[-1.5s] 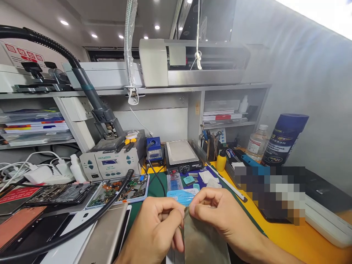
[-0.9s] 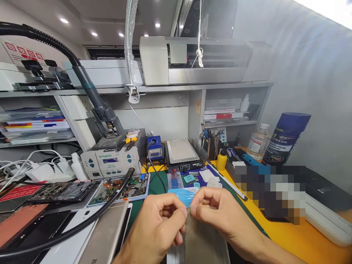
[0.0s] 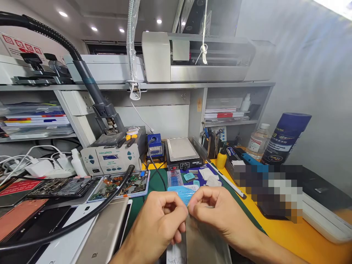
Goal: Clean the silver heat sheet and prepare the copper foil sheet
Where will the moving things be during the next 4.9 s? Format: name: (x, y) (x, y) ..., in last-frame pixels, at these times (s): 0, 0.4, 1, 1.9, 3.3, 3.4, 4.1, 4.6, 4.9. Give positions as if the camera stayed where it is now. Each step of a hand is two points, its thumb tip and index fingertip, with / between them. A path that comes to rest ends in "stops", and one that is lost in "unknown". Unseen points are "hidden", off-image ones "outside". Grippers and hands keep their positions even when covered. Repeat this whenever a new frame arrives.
silver and copper foil sheet: (206, 243) (202, 241) (194, 237) (186, 252) (179, 250) (179, 250) (174, 255) (175, 254) (172, 252)
left hand: (189, 212)/(187, 224) (187, 208)/(184, 223) (190, 208)/(184, 221) (187, 213)/(185, 224) (186, 211)/(182, 219) (186, 212)/(182, 217) (185, 217)/(183, 218) (186, 214)/(184, 215) (186, 214)/(184, 214)

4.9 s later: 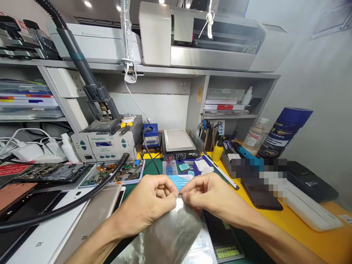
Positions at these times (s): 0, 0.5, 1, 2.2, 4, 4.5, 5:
silver and copper foil sheet: (162, 236) (157, 236) (158, 230) (180, 178) (180, 175) (181, 176) (181, 180)
left hand: (179, 201)/(176, 202) (182, 201)/(176, 209) (181, 202)/(177, 203) unknown
right hand: (190, 203)/(183, 203) (186, 204)/(185, 198) (181, 189)/(179, 195) (208, 189)/(208, 184) (209, 183)/(208, 185) (210, 183)/(208, 188) (209, 187)/(209, 189)

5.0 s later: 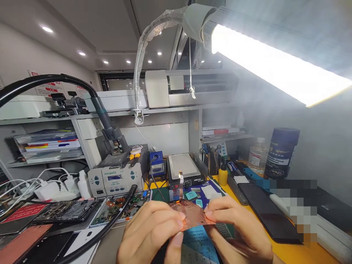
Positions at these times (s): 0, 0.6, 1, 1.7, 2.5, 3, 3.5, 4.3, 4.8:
silver and copper foil sheet: (185, 213) (193, 212) (188, 202) (188, 200) (191, 199) (197, 204) (194, 191) (199, 190) (198, 192)
left hand: (173, 224)/(187, 228) (174, 221)/(185, 221) (178, 224)/(193, 227) (182, 228)/(196, 229) (183, 233)/(196, 231) (182, 231)/(193, 229) (189, 241)/(194, 232) (184, 243)/(196, 230) (185, 238)/(197, 228)
right hand: (212, 219)/(209, 221) (215, 225)/(211, 225) (200, 226)/(193, 220) (201, 226)/(193, 225) (201, 229)/(195, 231) (208, 230)/(205, 205) (203, 235)/(195, 245) (201, 243)/(202, 249) (201, 241)/(201, 245)

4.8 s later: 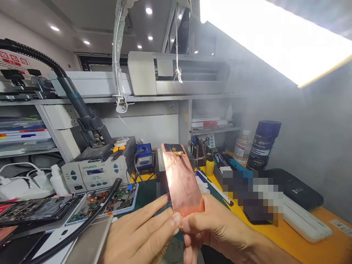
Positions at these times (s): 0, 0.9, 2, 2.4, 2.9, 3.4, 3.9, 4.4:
right hand: (182, 233)/(182, 236) (182, 234)/(182, 236) (184, 230)/(182, 238) (185, 230)/(185, 241) (185, 229)/(184, 239) (186, 230)/(187, 243) stops

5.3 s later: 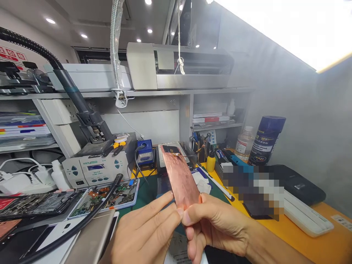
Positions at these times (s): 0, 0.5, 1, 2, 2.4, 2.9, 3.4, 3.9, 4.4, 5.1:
silver and copper foil sheet: (181, 178) (182, 178) (181, 180) (173, 193) (171, 195) (162, 193) (172, 224) (179, 230) (180, 233) (169, 229)
left hand: (170, 227)/(182, 213) (170, 225)/(184, 213) (172, 227)/(186, 213) (178, 228)/(194, 218) (171, 226)/(184, 220) (162, 212)/(174, 214) (160, 210)/(172, 209) (167, 214)/(177, 207) (166, 218)/(180, 209) (169, 215)/(177, 200)
right hand: (188, 224)/(187, 234) (187, 223)/(186, 233) (188, 223)/(187, 233) (194, 224)/(191, 235) (189, 197)/(186, 239) (180, 215)/(174, 204) (185, 204)/(185, 213) (186, 205)/(190, 218) (189, 207)/(193, 220) (179, 207)/(176, 220)

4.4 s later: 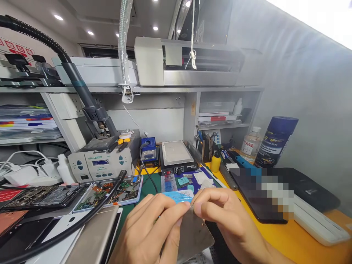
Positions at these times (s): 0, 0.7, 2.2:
silver and copper foil sheet: (188, 235) (176, 230) (176, 226)
left hand: (172, 218)/(188, 209) (176, 214)/(185, 200) (180, 218)/(186, 200)
right hand: (197, 207)/(201, 222) (186, 207)/(183, 220) (184, 204)/(183, 215)

